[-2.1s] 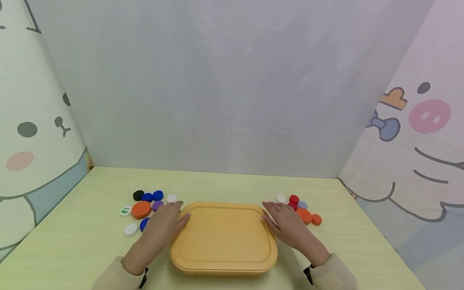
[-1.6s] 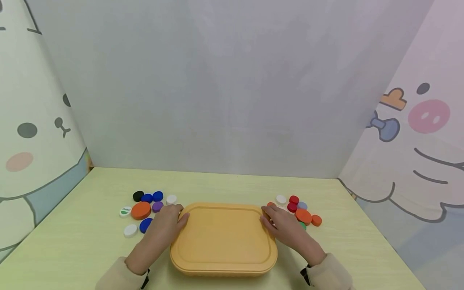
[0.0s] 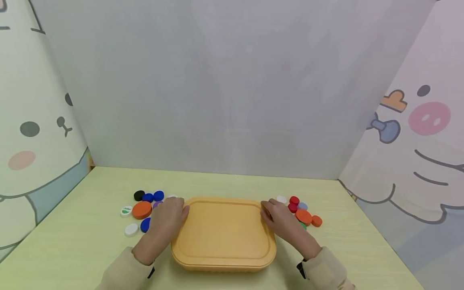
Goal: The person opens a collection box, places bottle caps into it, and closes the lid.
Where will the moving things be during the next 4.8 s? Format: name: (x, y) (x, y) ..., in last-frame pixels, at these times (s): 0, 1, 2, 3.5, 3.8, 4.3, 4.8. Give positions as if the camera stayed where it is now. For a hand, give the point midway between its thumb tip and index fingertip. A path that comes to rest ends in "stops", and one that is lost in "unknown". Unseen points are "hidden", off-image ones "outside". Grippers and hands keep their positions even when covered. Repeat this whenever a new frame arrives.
yellow plastic box lid: (224, 230) (225, 213) (227, 174) (227, 183) (226, 189) stops
left hand: (183, 214) (184, 195) (190, 154) (192, 186) (192, 196) (190, 201) (188, 204)
right hand: (262, 214) (266, 192) (268, 159) (260, 188) (260, 199) (259, 205) (256, 211)

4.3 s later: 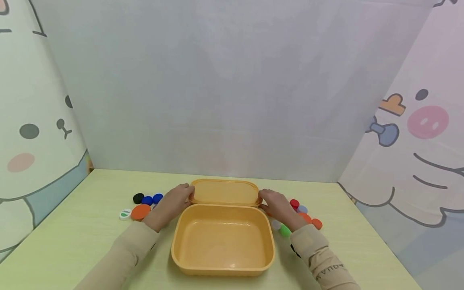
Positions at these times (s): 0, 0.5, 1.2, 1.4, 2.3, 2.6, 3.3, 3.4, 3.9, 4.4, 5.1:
small white bottle cap: (276, 225) (276, 225) (276, 225) (276, 225) (276, 225) (276, 225) (275, 225) (275, 225) (275, 217) (269, 211) (248, 224)
left hand: (190, 204) (188, 207) (190, 208) (185, 203) (187, 209) (187, 214) stops
right hand: (259, 207) (256, 214) (257, 212) (261, 206) (277, 222) (276, 228) (277, 230) (277, 230) (276, 222) (269, 217) (248, 230)

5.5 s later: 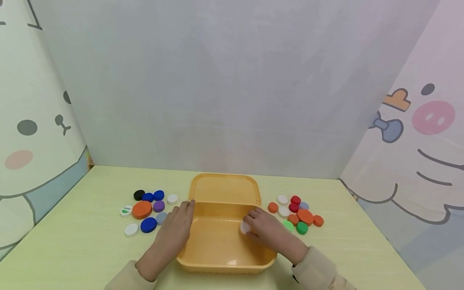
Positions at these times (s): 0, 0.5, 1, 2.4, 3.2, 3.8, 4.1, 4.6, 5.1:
orange bottle cap: (273, 207) (273, 207) (273, 207) (273, 207) (272, 206) (269, 200) (264, 202) (253, 218) (245, 236)
right hand: (246, 233) (247, 236) (247, 226) (274, 209) (274, 211) (271, 206) (266, 208) (254, 226) (247, 241)

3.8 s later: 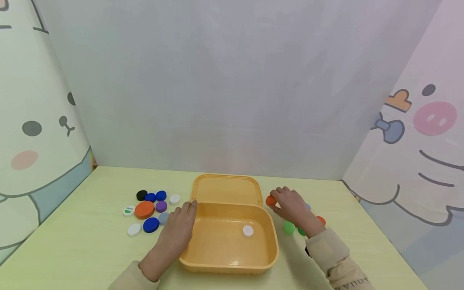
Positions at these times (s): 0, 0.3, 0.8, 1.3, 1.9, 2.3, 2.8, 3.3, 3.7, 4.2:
orange bottle cap: (270, 201) (266, 202) (255, 218) (247, 236) (245, 240) stops
right hand: (273, 206) (267, 208) (256, 226) (249, 242) (245, 247) (246, 247) (249, 244) (259, 228) (274, 222) (288, 227)

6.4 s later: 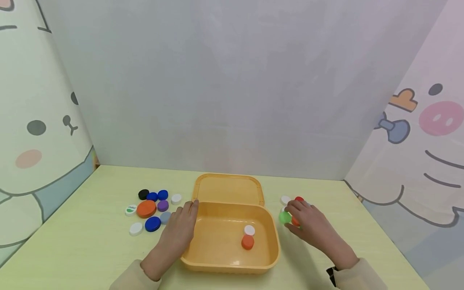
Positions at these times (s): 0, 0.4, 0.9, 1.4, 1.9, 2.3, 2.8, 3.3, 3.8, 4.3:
light green bottle cap: (285, 217) (275, 220) (265, 228) (260, 233) (259, 236) (259, 239) stops
right hand: (287, 223) (277, 225) (266, 234) (262, 239) (261, 242) (261, 244) (261, 242) (264, 226) (280, 213) (290, 214)

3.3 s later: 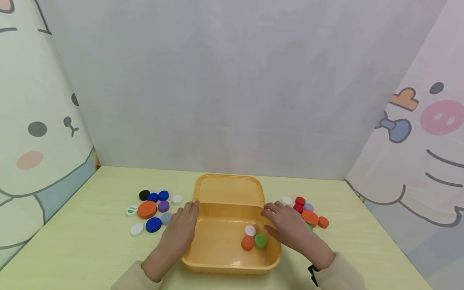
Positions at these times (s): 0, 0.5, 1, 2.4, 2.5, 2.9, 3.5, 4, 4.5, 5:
wide white bottle cap: (288, 212) (288, 212) (288, 212) (288, 212) (288, 212) (284, 206) (265, 207) (250, 220) (243, 229) (240, 230)
right hand: (265, 226) (281, 213) (291, 214) (289, 216) (289, 215) (285, 211) (268, 211) (249, 224) (243, 233) (240, 235)

